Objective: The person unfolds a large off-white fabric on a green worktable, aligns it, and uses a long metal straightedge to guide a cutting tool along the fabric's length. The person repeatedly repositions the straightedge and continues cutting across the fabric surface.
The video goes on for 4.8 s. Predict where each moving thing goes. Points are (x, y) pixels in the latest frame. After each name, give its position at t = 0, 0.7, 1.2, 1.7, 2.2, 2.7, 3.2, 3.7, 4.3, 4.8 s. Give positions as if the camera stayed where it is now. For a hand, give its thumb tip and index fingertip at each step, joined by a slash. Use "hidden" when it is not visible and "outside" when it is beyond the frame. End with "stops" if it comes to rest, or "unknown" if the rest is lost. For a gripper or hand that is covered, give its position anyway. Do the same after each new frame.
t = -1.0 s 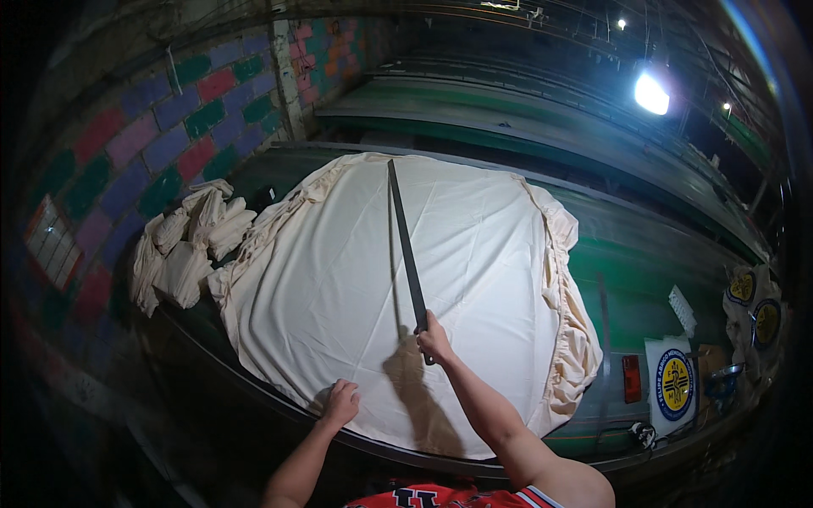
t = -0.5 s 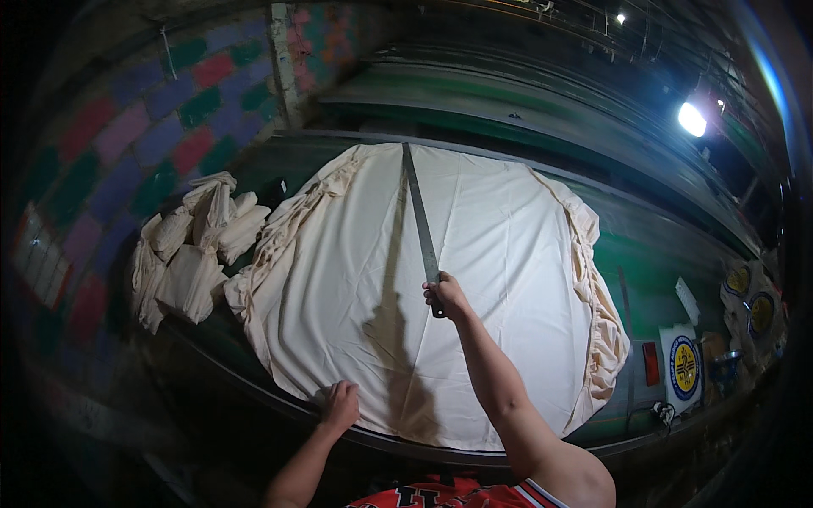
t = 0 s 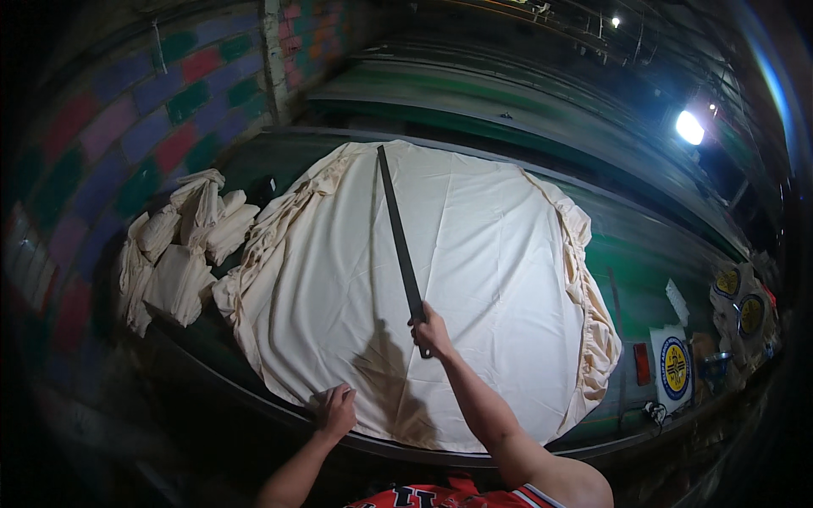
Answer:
long metal straightedge: (401, 249) (393, 257) (378, 229) (348, 256) (347, 254) (348, 233) (357, 261) (455, 287) (610, 342) (615, 344)
left hand: (351, 403)/(355, 392) (348, 403)/(351, 393) (332, 406)/(342, 394) (286, 390)/(291, 384) (287, 389)/(290, 385) (286, 387)/(289, 384) (288, 388)/(292, 385) (381, 416)/(388, 413) (509, 442)/(517, 438) (519, 442)/(525, 439)
right hand: (418, 321)/(414, 312) (414, 339)/(414, 319) (394, 291)/(391, 284) (368, 351)/(367, 337) (367, 349)/(368, 331) (360, 297)/(362, 289) (371, 341)/(367, 335) (448, 403)/(459, 382) (575, 424)/(588, 409) (587, 427)/(596, 418)

